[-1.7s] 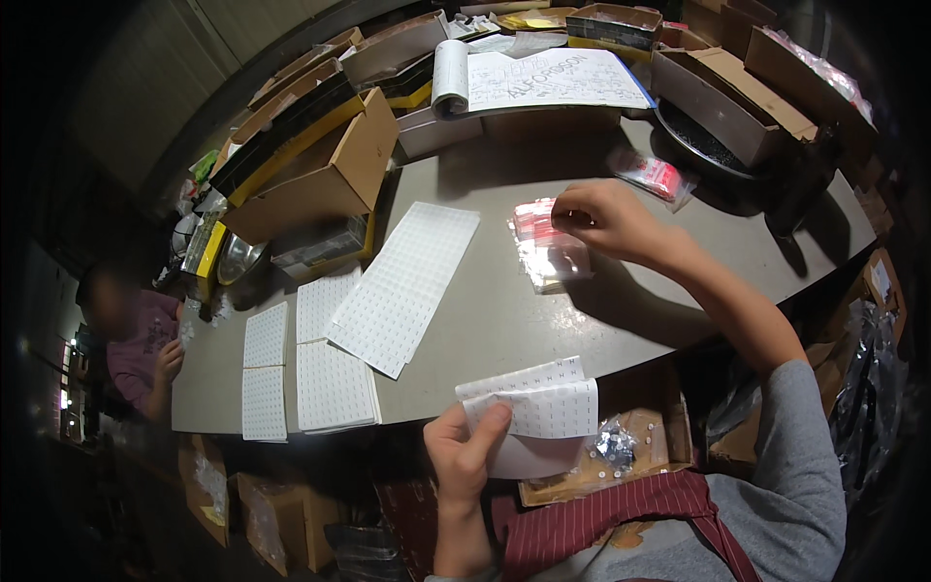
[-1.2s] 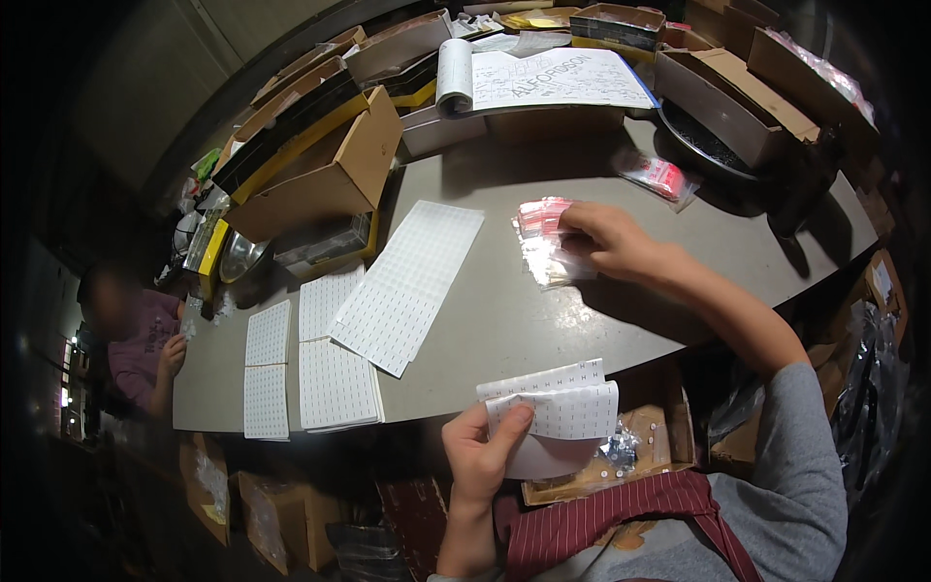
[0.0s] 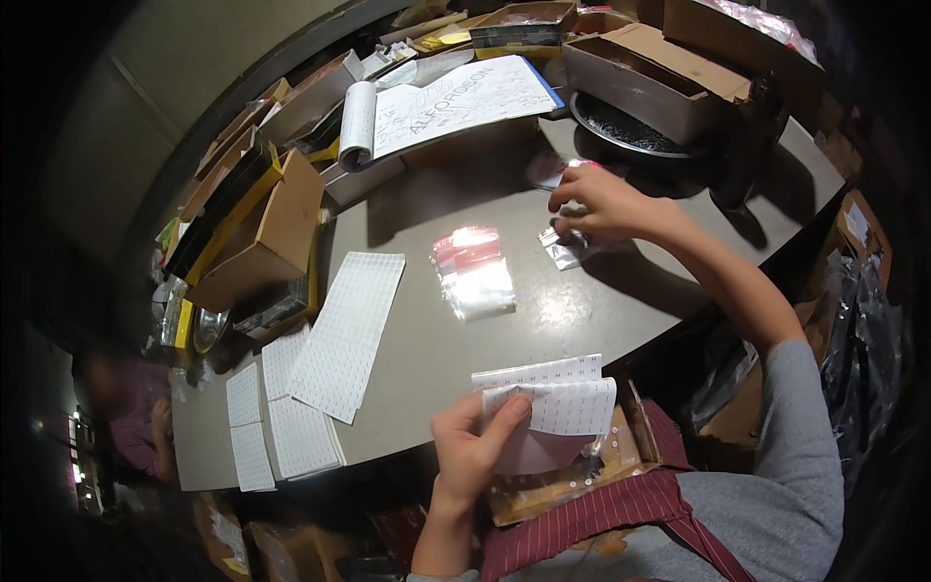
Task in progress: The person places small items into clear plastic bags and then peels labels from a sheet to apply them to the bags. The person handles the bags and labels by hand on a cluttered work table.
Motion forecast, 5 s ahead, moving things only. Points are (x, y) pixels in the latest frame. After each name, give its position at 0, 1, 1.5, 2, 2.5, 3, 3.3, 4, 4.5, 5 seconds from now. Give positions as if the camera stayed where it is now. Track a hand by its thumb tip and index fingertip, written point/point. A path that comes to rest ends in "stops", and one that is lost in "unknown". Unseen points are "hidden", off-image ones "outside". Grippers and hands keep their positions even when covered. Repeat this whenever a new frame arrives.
white label sheet printed with I: (557, 410) (556, 408) (540, 400) (550, 399) (546, 395) (549, 395) (548, 395) (551, 394) (547, 393) (540, 391)
white label sheet printed with H: (541, 372) (540, 371) (516, 368) (519, 371) (526, 361) (527, 360) (528, 359) (530, 358) (526, 357) (518, 357)
small clear zip bag: hidden (580, 238) (596, 235) (615, 232) stops
small clear zip bag: (564, 246) (556, 256) (551, 262) (554, 261) (554, 261) (554, 261) (554, 261) (554, 261) (533, 261) (532, 250)
left hand: (521, 406)/(522, 394) (518, 401)/(520, 394) (506, 400)/(507, 391) (518, 402)/(513, 389) (508, 393)/(506, 384) (511, 390)/(511, 386) (514, 392)/(513, 384) (516, 389)/(515, 386) (513, 394)/(515, 385) (505, 391)/(508, 378)
right hand: (558, 225)/(568, 218) (556, 208)/(567, 194) (570, 259)/(557, 241) (584, 355)/(570, 336) (611, 321)/(594, 305) (559, 222)/(567, 224) (540, 221)/(547, 223) (533, 241)/(534, 229) (541, 256)/(531, 244) (539, 323)/(535, 303)

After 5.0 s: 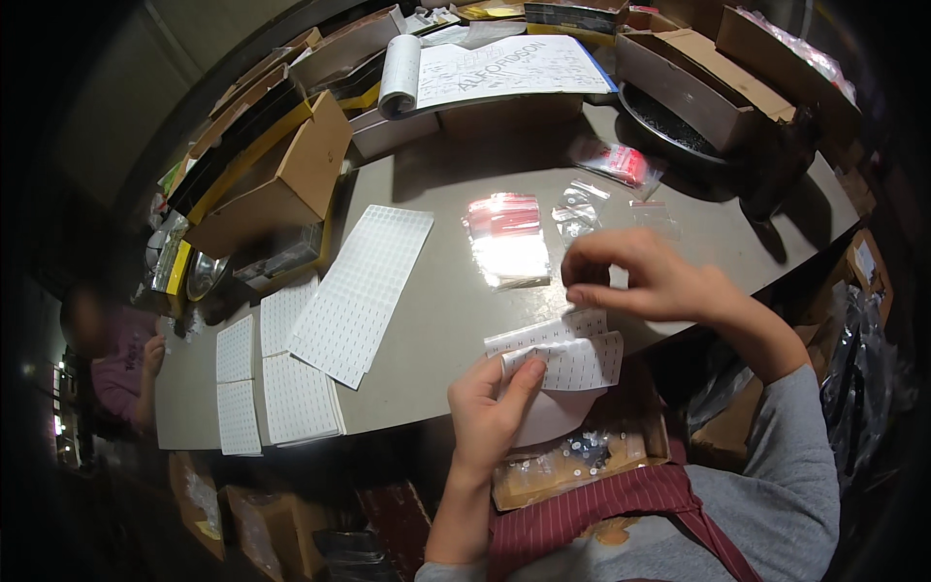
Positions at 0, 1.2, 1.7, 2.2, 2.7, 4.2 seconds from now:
white label sheet printed with I: (569, 370) (561, 386) (576, 376) (575, 375) (576, 376) (505, 429)
white label sheet printed with H: (550, 332) (521, 343) (565, 334) (565, 334) (566, 334) (499, 383)
left hand: (533, 365)/(536, 353) (524, 349)/(523, 384) (532, 350)/(534, 372) (530, 352)/(530, 378) (532, 354)/(535, 371) (409, 411)/(456, 403)
right hand: (583, 297)/(580, 276) (586, 345)/(568, 325) (597, 197)/(598, 195) (601, 197)/(609, 185) (613, 211)/(602, 201) (665, 238)/(665, 215)

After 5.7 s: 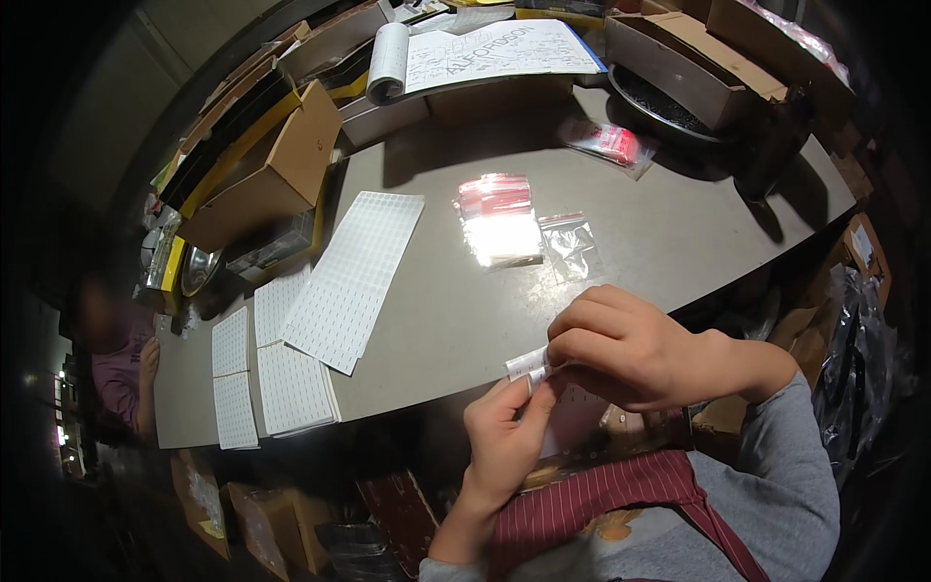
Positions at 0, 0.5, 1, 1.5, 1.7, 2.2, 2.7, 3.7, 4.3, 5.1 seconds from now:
white label sheet printed with I: (560, 404) (595, 381) (604, 391) (600, 395) (587, 389) (573, 386) (543, 404) (544, 407) (552, 405) (454, 494)
white label sheet printed with H: (527, 362) (579, 343) (588, 353) (562, 346) (552, 345) (561, 331) (540, 336) (545, 348) (536, 347) (576, 349)
left hand: (551, 386)/(550, 376) (552, 383)/(562, 386) (569, 399)/(570, 397) (562, 391)/(564, 377) (549, 388)/(551, 372) (531, 397)/(531, 374) (477, 400)/(489, 376) (477, 396)/(494, 371) (481, 396)/(498, 369) (457, 381)/(472, 365)
right hand: (588, 380)/(570, 356) (594, 238)/(591, 225) (582, 280)/(581, 254) (582, 350)/(558, 320) (592, 343)/(566, 307) (604, 345)/(580, 285) (632, 358)/(575, 278) (633, 366)/(575, 319) (620, 360)/(572, 327) (627, 311)/(595, 299)

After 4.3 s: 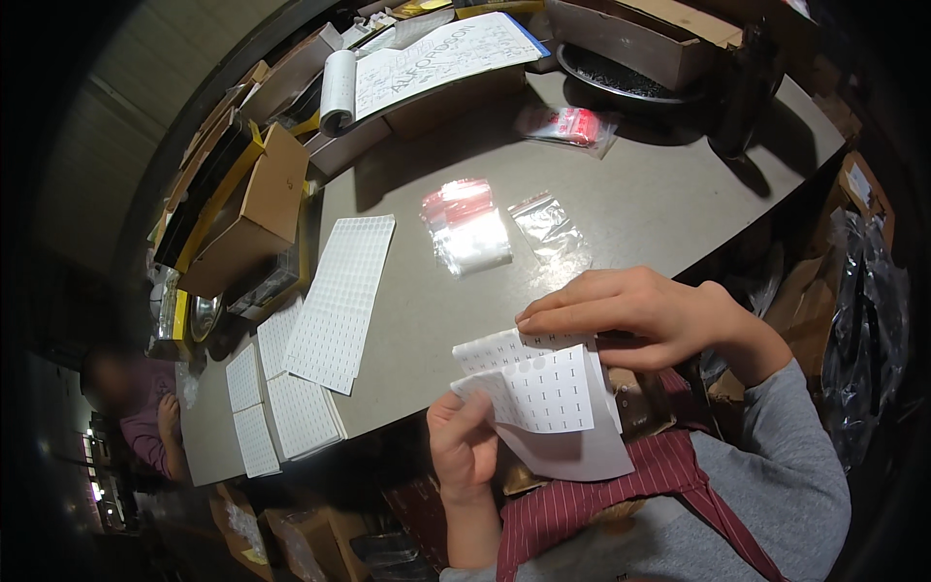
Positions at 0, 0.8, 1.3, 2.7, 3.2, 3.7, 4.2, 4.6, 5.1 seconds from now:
white label sheet printed with I: (541, 400) (449, 495) (466, 492) (501, 473) (528, 451) (495, 438) (468, 454) (468, 487) (476, 504)
white label sheet printed with H: (512, 346) (547, 345) (529, 348) (561, 381) (577, 385) (567, 360) (542, 363) (502, 385) (543, 400)
small clear zip bag: (540, 218) (540, 218) (540, 218) (540, 218) (540, 218) (527, 220) (561, 235) hidden hidden
left hand: (469, 399)/(483, 371) (438, 388)/(453, 370) (488, 392)/(493, 391) (508, 378)/(510, 381) (532, 361)/(526, 356) (507, 341)/(516, 336) (467, 353)/(480, 348) (428, 393)/(432, 384) (505, 413)/(503, 399)
right hand: (597, 349)/(537, 324) (594, 299)/(560, 291) (573, 343)/(553, 339) (571, 354)/(567, 346) (560, 354)/(538, 329) (553, 240)/(545, 227) (573, 251)/(567, 217) (562, 338)/(550, 309) (549, 375)/(547, 361)

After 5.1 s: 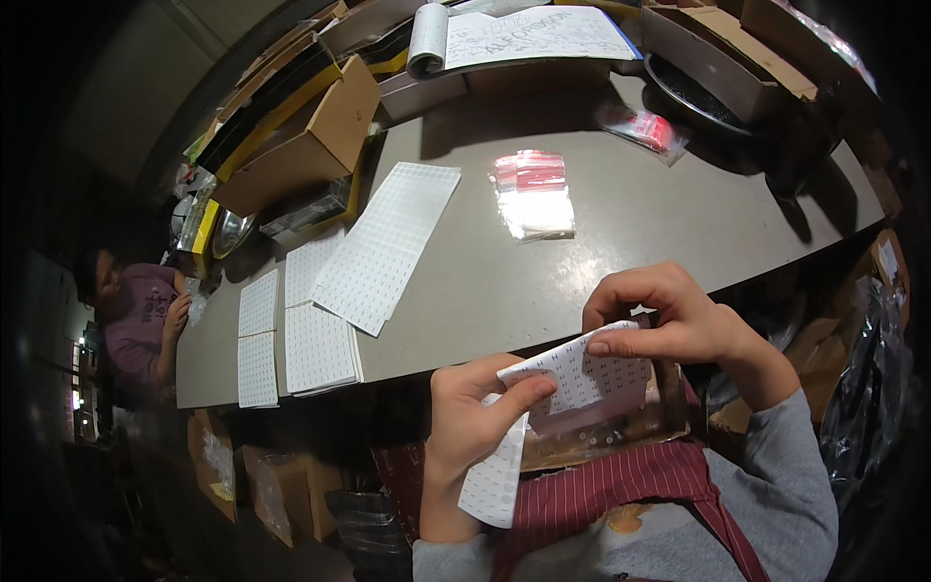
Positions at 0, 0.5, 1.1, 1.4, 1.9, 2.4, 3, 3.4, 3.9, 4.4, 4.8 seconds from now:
white label sheet printed with I: (493, 473) (498, 462) (502, 458) (508, 424) (541, 348) (570, 324) (534, 312) (531, 288) (549, 293) (575, 293) (568, 290)
white label sheet printed with H: (585, 375) (587, 374) (588, 376) (511, 285) (418, 278) (534, 412) (576, 352) (558, 331) (569, 333) (588, 337) (582, 330)
small clear zip bag: hidden hidden hidden hidden hidden hidden hidden hidden hidden (599, 204) (630, 167)
left hand: (543, 382)/(542, 369) (541, 360)/(550, 377) (528, 354)/(540, 351) (453, 310)/(465, 294) (394, 324)/(407, 323) (458, 399)/(467, 367) (525, 347)/(526, 333) (520, 330)/(520, 323) (529, 332)/(530, 325) (547, 334)/(543, 331) (541, 333)/(538, 325)
right hand: (600, 351)/(597, 338) (603, 347)/(607, 336) (605, 318)/(605, 312) (615, 319)/(608, 283) (589, 353)/(578, 305) (622, 300)/(610, 279) (593, 291)/(585, 284) (552, 219)/(528, 176) (623, 245)/(600, 193) (606, 219)/(609, 185) (612, 173)/(612, 166)

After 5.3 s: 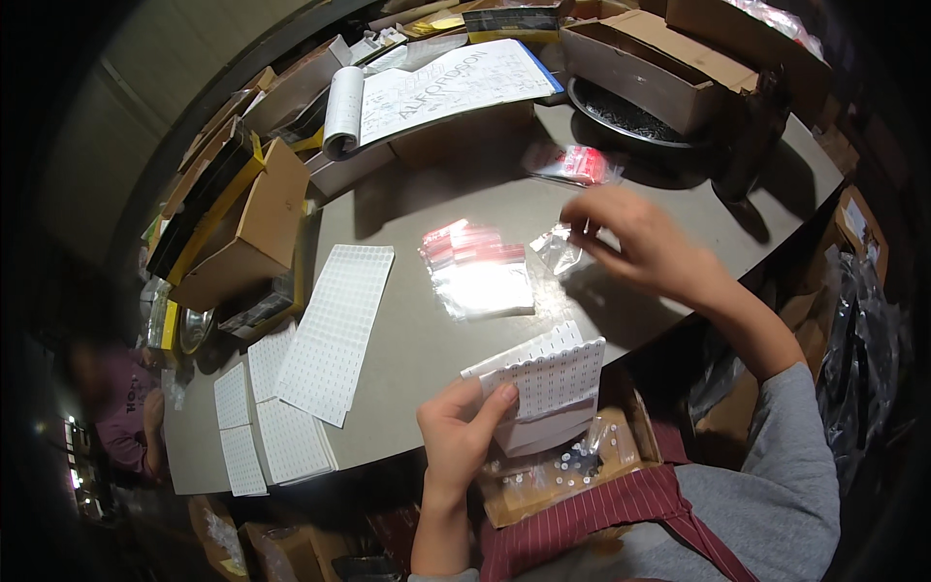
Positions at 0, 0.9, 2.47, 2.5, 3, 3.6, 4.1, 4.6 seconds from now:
white label sheet printed with I: (529, 346) (533, 352) (526, 349) (528, 349) (528, 354) (530, 352) (480, 367) (483, 369)
white label sheet printed with H: (553, 381) (553, 391) (549, 387) (550, 387) (548, 388) (550, 391) (540, 402) (531, 433)
small clear zip bag: (557, 249) (556, 246) (559, 220) (559, 220) (560, 229) (561, 222) (559, 230) (559, 230)
small clear zip bag: (584, 267) (584, 267) (571, 268) (576, 271) (565, 298) stops
right hand: (574, 247)/(575, 224) (583, 249)/(584, 249) (607, 254)/(602, 234) (609, 252)/(605, 233) (571, 228)/(563, 215) (587, 216)/(587, 194) (551, 369)/(516, 344) (535, 390)/(531, 379)

